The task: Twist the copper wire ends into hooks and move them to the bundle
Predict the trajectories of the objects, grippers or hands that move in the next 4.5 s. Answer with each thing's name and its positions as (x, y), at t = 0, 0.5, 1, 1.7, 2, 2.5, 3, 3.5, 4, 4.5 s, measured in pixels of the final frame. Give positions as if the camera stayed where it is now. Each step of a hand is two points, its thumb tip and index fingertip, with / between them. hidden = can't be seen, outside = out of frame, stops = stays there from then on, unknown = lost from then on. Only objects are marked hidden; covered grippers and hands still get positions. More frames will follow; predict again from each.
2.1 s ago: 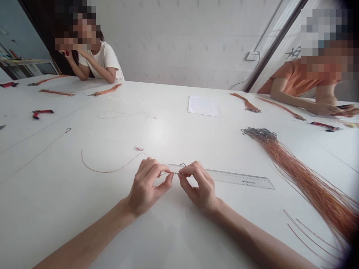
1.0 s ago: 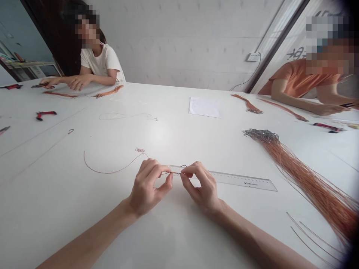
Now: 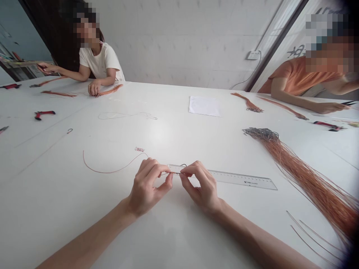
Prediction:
left hand: (169, 171)/(170, 176) (169, 171)/(170, 176) (169, 172)/(169, 176) (167, 171)/(169, 176) (167, 171)/(169, 177) (164, 169)/(167, 174) (131, 145)/(132, 147) (163, 165)/(167, 163) (165, 167)/(171, 169) (165, 167)/(170, 169)
right hand: (184, 172)/(182, 177) (183, 172)/(182, 178) (183, 172)/(182, 178) (183, 173)/(182, 178) (182, 172)/(181, 176) (183, 168)/(181, 173) (183, 163)/(182, 167) (180, 165)/(176, 169) (180, 163)/(175, 168) (179, 163)/(174, 167)

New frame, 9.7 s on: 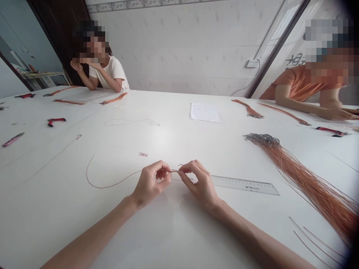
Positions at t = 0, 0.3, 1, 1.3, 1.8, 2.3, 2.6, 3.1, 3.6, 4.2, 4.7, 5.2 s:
copper wire with metal hook: (126, 178) (127, 178) (127, 178) (127, 178) (127, 177) (127, 177) (127, 178) (128, 178) (127, 178) (132, 178) (131, 181) (133, 182)
left hand: (169, 174)/(169, 177) (168, 175)/(170, 179) (169, 174)/(172, 179) (169, 175)/(171, 180) (169, 176)/(170, 180) (170, 176)/(171, 180) (169, 175)/(170, 181) (169, 176)/(169, 180) (169, 176)/(168, 180) (137, 148)/(139, 146) (78, 136)/(76, 140) (84, 136)/(81, 139)
right hand: (181, 171)/(181, 174) (181, 172)/(181, 175) (182, 173)/(181, 177) (182, 174)/(181, 177) (182, 174)/(181, 177) (182, 174)/(181, 178) (182, 174)/(180, 177) (182, 174)/(181, 178) (182, 174)/(180, 177) (186, 168)/(185, 171) (189, 165)/(188, 169) (192, 162)/(191, 159)

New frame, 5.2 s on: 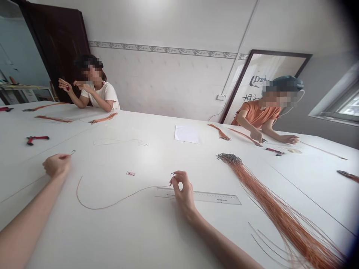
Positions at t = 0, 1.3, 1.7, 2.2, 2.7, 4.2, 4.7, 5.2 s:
copper wire with metal hook: (121, 200) (277, 197) hidden hidden hidden hidden hidden hidden
copper wire with metal hook: (27, 186) (92, 204) (96, 201) (100, 202) (101, 199) (104, 197) (107, 194) (115, 189)
left hand: (72, 156)/(69, 158) (155, 191)/(155, 196) (154, 190)/(157, 195) (158, 183)/(161, 186) (154, 186)/(158, 189) (153, 188)/(157, 191) (153, 185)/(156, 187) (156, 189)/(159, 192)
right hand: (174, 179)/(173, 176) (239, 155)/(242, 159) (230, 156)/(229, 155) (166, 182)/(164, 184) (167, 186)/(162, 187) (166, 187)/(161, 190) (164, 185)/(162, 189) (167, 190)/(165, 195)

